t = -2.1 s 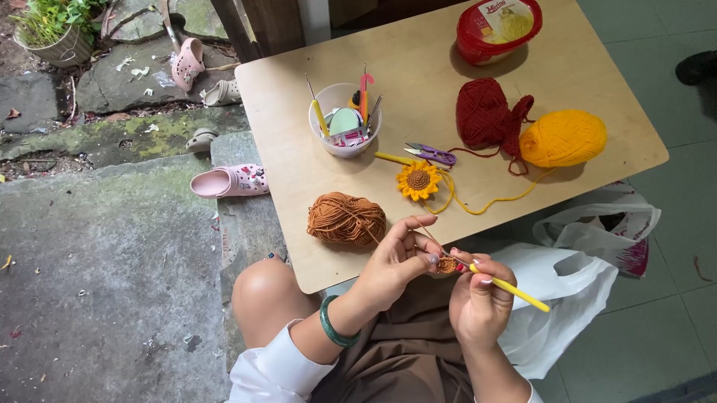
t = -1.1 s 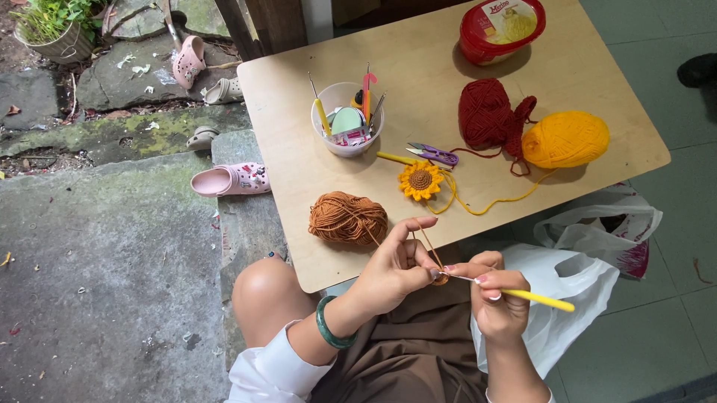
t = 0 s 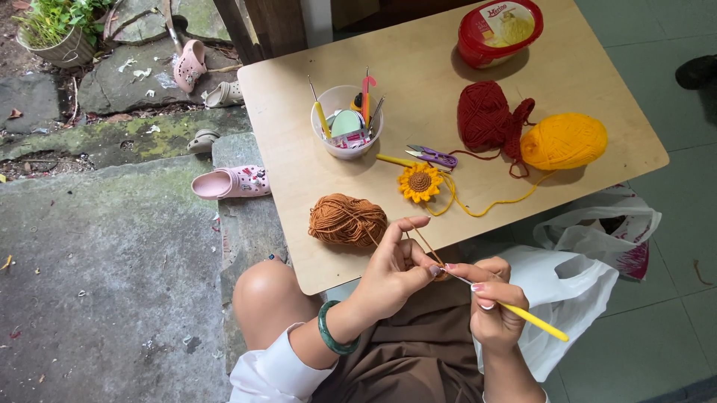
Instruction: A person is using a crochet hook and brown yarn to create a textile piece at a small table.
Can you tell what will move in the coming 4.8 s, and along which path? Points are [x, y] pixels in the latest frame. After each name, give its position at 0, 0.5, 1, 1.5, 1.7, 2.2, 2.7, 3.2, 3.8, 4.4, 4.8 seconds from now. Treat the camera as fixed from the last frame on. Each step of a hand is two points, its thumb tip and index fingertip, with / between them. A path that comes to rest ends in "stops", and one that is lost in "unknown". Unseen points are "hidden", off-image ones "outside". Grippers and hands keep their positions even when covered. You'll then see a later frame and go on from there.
yellow-handled crochet hook: [513, 308] [504, 317] [504, 316] [491, 319] [480, 321] [510, 308] [506, 275] [472, 319] [500, 298] [504, 274] [492, 290]
left hand: [436, 268]/[426, 222] [438, 265]/[426, 222] [437, 265]/[426, 221] [441, 266]/[428, 223] [449, 274]/[424, 217] [439, 276]/[439, 219] [438, 274]/[439, 221] [444, 268]/[435, 217] [441, 270]/[435, 216] [430, 275]/[443, 226] [440, 267]/[437, 220]
right hand: [483, 295]/[479, 298] [476, 295]/[473, 295] [477, 294]/[471, 296] [472, 290]/[464, 293] [463, 289]/[460, 286] [481, 293]/[478, 294] [490, 274]/[482, 269] [458, 288]/[450, 287] [476, 287]/[476, 286] [490, 277]/[484, 273] [464, 280]/[462, 275]

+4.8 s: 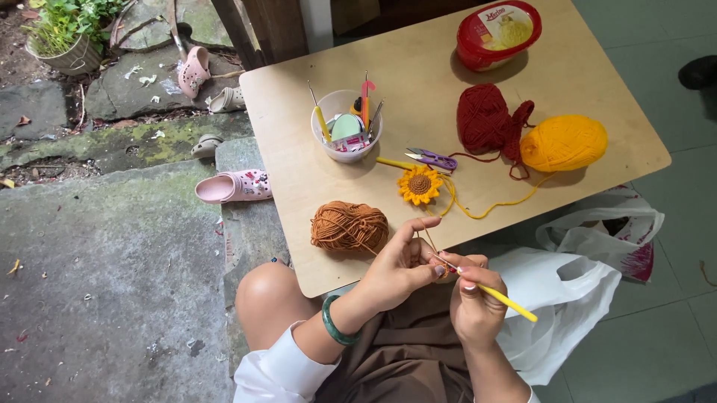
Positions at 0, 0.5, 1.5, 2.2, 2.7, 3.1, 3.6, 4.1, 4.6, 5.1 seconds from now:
yellow-handled crochet hook: [493, 292] [502, 271] [492, 313] [469, 311] [504, 308] [509, 300] [507, 283] [481, 308] [497, 289] [504, 278]
small brown crochet piece: [445, 271] [440, 277] [441, 265] [448, 267] [444, 276] [440, 271] [443, 265] [442, 270] [443, 269] [429, 271]
left hand: [441, 269]/[438, 222] [435, 269]/[438, 226] [437, 261]/[431, 223] [444, 265]/[432, 222] [438, 270]/[438, 225] [436, 268]/[432, 220] [442, 270]/[433, 215] [437, 273]/[443, 225] [440, 271]/[444, 223] [426, 271]/[445, 231]
right hand: [465, 282]/[462, 277] [491, 275]/[478, 270] [468, 288]/[462, 286] [465, 277]/[454, 279] [479, 292]/[476, 293] [482, 291]/[474, 287] [487, 280]/[481, 271] [462, 286]/[453, 285] [470, 282]/[468, 277] [481, 277]/[476, 273]

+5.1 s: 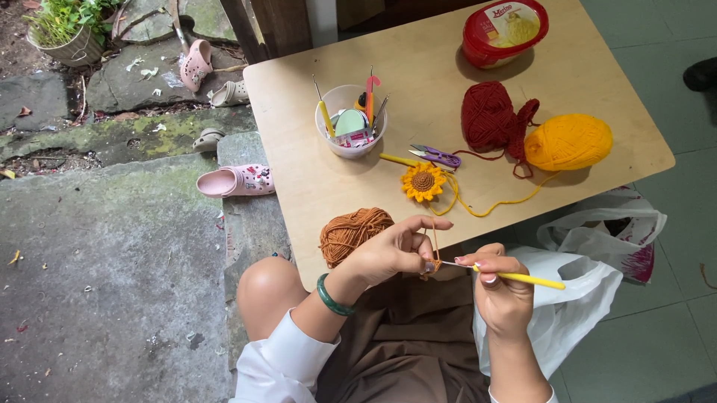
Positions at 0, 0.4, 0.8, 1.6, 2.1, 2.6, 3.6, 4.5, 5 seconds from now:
yellow-handled crochet hook: [507, 275] [492, 267] [495, 266] [496, 258] [502, 290] [493, 306] [509, 299] [493, 308] [476, 314]
small brown crochet piece: [432, 268] [441, 261] [444, 256] [440, 263] [438, 262] [443, 259] [444, 269] [444, 265] [460, 272]
left hand: [429, 267]/[448, 227] [437, 264]/[447, 222] [436, 259]/[443, 218] [433, 260]/[440, 221] [432, 256]/[436, 221] [438, 258]/[434, 219] [435, 267]/[437, 215] [447, 273]/[439, 214] [456, 276]/[446, 223]
right hand: [485, 274]/[480, 269] [474, 266]/[471, 260] [477, 262]/[473, 252] [483, 259]/[474, 254] [472, 277]/[465, 271] [468, 284]/[466, 280] [480, 285]/[478, 285] [470, 290]/[465, 286] [469, 282]/[460, 289]

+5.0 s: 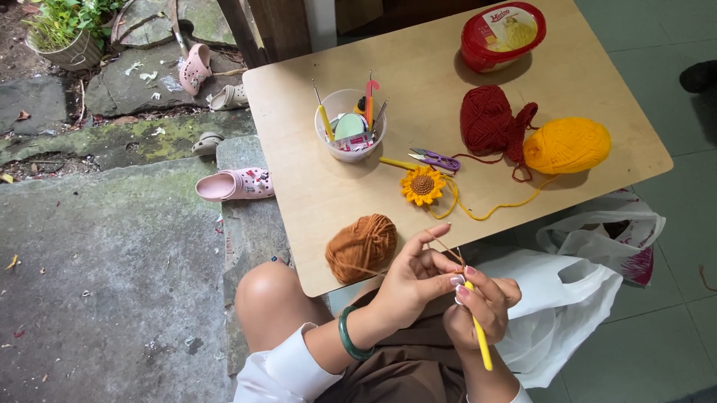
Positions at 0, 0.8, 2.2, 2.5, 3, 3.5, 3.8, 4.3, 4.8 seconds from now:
yellow-handled crochet hook: [476, 319] [498, 283] [490, 253] [488, 267] [485, 254] [484, 262] [480, 262] [480, 276] [479, 275]
small brown crochet piece: [460, 276] [438, 260] [441, 255] [442, 253] [443, 252] [442, 254] stops
left hand: [456, 280]/[446, 227] [437, 259]/[433, 211] [435, 255]/[431, 213] [437, 261]/[429, 214] [433, 257]/[428, 209] [437, 258]/[427, 208] [436, 249]/[426, 207] [437, 256]/[430, 208] [438, 249]/[429, 207]
right hand: [470, 287]/[460, 294] [476, 271]/[477, 270] [489, 254]/[480, 246] [476, 263]/[470, 253] [481, 253]/[473, 240] [480, 262]/[474, 247] [474, 261]/[469, 245] [468, 269]/[470, 254] [466, 267]/[470, 251]

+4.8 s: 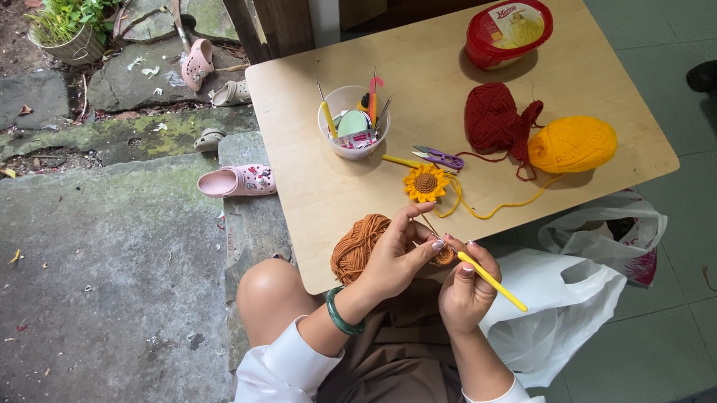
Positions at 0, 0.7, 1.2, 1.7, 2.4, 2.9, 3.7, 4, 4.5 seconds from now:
yellow-handled crochet hook: [482, 272] [483, 256] [484, 263] [482, 251] [503, 269] [500, 298] [483, 304] [476, 304] [498, 299]
left hand: [440, 246]/[432, 204] [417, 226]/[414, 193] [434, 252]/[426, 201] [435, 254]/[426, 201] [430, 255]/[423, 204] [434, 255]/[420, 205] [438, 254]/[407, 201] [442, 260]/[403, 196] [439, 267]/[428, 204]
right hand: [469, 265]/[473, 248] [477, 256]/[475, 239] [472, 260]/[467, 248] [485, 253]/[473, 245] [487, 268]/[472, 264] [469, 278]/[466, 277] [463, 279]/[458, 272] [460, 279]/[458, 271] [469, 279]/[469, 279]

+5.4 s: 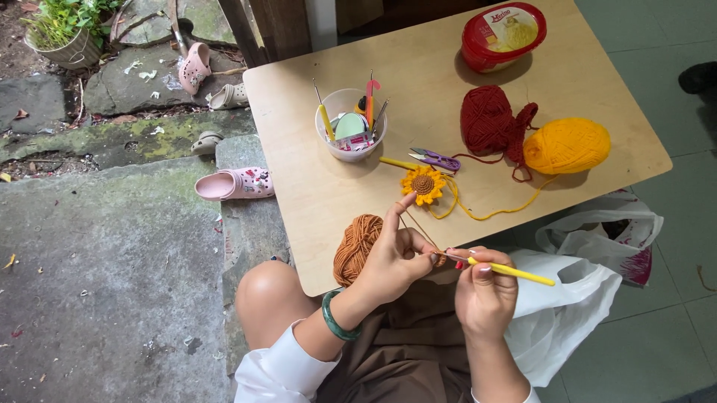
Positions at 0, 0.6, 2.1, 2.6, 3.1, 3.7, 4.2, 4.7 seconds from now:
yellow-handled crochet hook: [497, 268] [483, 304] [491, 275] [497, 271] [481, 247] [479, 238] [479, 235] [472, 224]
small brown crochet piece: [438, 259] [443, 265] [436, 256] [431, 258] [435, 253] [436, 243] [435, 238] [431, 232]
brown yarn ball: [361, 250] [361, 250] [361, 250] [361, 250] [361, 250] [361, 250] [361, 250] [336, 233]
left hand: [436, 257]/[415, 194] [442, 264]/[428, 206] [431, 260]/[428, 199] [428, 261]/[432, 206] [435, 260]/[428, 204] [435, 242]/[436, 219] [424, 247]/[429, 217] [391, 211]/[396, 202]
right hand: [481, 266]/[476, 259] [462, 285]/[458, 280] [472, 267]/[474, 264] [481, 269]/[477, 263] [483, 250]/[474, 241] [466, 235]/[459, 226] [469, 232]/[463, 227] [465, 222]/[457, 217]

